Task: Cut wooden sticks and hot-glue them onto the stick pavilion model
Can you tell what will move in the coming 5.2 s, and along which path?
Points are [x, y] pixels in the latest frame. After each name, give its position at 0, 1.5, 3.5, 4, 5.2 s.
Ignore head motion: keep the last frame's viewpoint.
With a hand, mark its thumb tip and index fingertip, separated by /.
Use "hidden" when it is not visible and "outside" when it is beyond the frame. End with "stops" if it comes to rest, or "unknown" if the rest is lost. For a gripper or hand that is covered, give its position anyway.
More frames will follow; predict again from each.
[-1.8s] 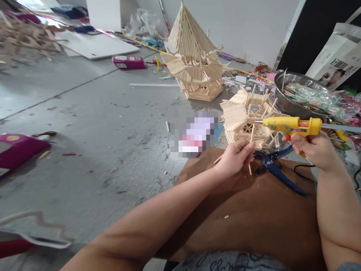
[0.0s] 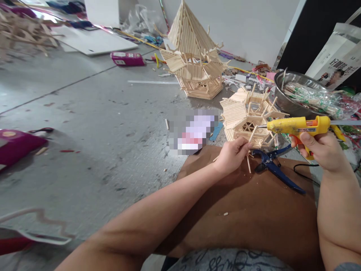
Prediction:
yellow hot glue gun: [300, 126] [308, 123] [308, 123] hidden hidden
thin wooden stick: [253, 135] [257, 130] stops
left hand: [251, 144]/[247, 153] [263, 138]/[256, 149] [261, 133]/[257, 145] [260, 131]/[257, 143] [261, 136]/[258, 145]
right hand: [300, 135]/[295, 146] [308, 131]/[302, 133] [306, 131]/[301, 135] unknown

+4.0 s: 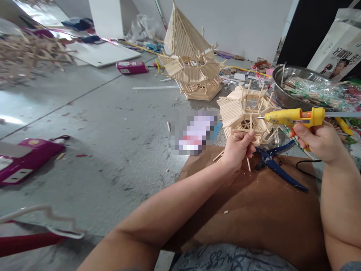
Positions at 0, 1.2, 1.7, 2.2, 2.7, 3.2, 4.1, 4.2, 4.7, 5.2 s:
yellow hot glue gun: hidden hidden [288, 119] [287, 122] [285, 125] [284, 126] [284, 126] [285, 125] [288, 124] [298, 119]

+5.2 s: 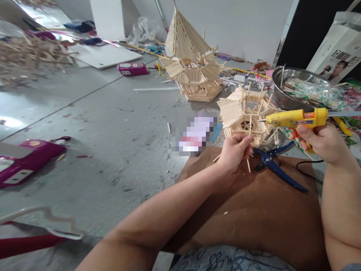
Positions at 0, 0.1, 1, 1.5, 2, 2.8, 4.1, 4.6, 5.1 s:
yellow hot glue gun: [297, 120] [299, 120] [321, 111] [319, 111] [316, 112] [316, 111] [305, 114] [290, 101] [283, 106]
thin wooden stick: [250, 126] [251, 126] [245, 120] stops
thin wooden stick: hidden hidden hidden hidden hidden [219, 152] [234, 130] [239, 119] [238, 120]
left hand: [254, 135]/[252, 145] [254, 135]/[251, 145] [235, 148]/[232, 150] [229, 140]/[225, 143] [224, 150]/[219, 150] [214, 152]/[213, 154] [235, 136]/[231, 145] [238, 127]/[235, 135] [234, 131]/[234, 137]
right hand: [297, 128]/[292, 132] [297, 128]/[293, 131] [325, 115]/[310, 119] [323, 117]/[308, 119] [320, 117]/[305, 117] [317, 118]/[307, 117] [307, 121]/[296, 122] [290, 106]/[282, 109] [284, 111]/[278, 112]

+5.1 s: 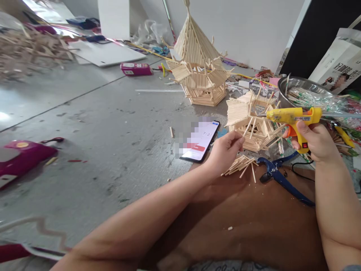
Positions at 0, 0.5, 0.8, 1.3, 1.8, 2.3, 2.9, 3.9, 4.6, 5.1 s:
right hand: [296, 122]/[289, 122] [298, 123]/[289, 125] [298, 123]/[290, 128] [298, 123]/[290, 129] [298, 123]/[293, 134] [299, 124]/[288, 126] [299, 124]/[290, 129] [298, 125]/[296, 139] stops

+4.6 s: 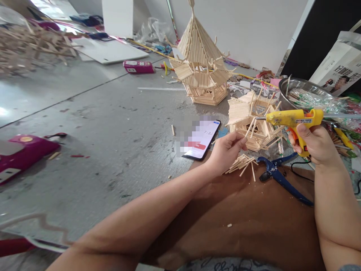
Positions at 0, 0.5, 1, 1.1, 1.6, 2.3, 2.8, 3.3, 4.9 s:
yellow hot glue gun: [295, 120] [297, 118] [282, 129] [282, 129] [281, 131] [281, 132] [281, 132] [281, 132] [290, 122]
right hand: [298, 125]/[294, 139] [299, 124]/[294, 137] [281, 140]/[284, 146] [279, 140]/[284, 147] [279, 141]/[279, 142] [278, 142]/[277, 141] [278, 142]/[278, 143] [278, 142]/[280, 145] [288, 132]/[283, 131]

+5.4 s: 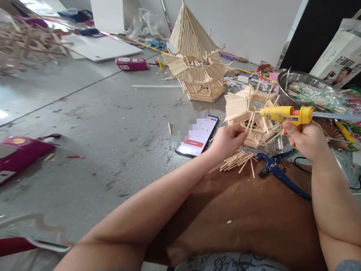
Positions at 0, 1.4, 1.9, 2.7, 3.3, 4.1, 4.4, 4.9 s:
left hand: [246, 134]/[245, 140] [249, 135]/[244, 141] [251, 139]/[245, 134] [250, 136]/[250, 123] stops
right hand: [284, 124]/[282, 126] [280, 125]/[283, 134] [280, 125]/[281, 132] [285, 123]/[282, 124] unknown

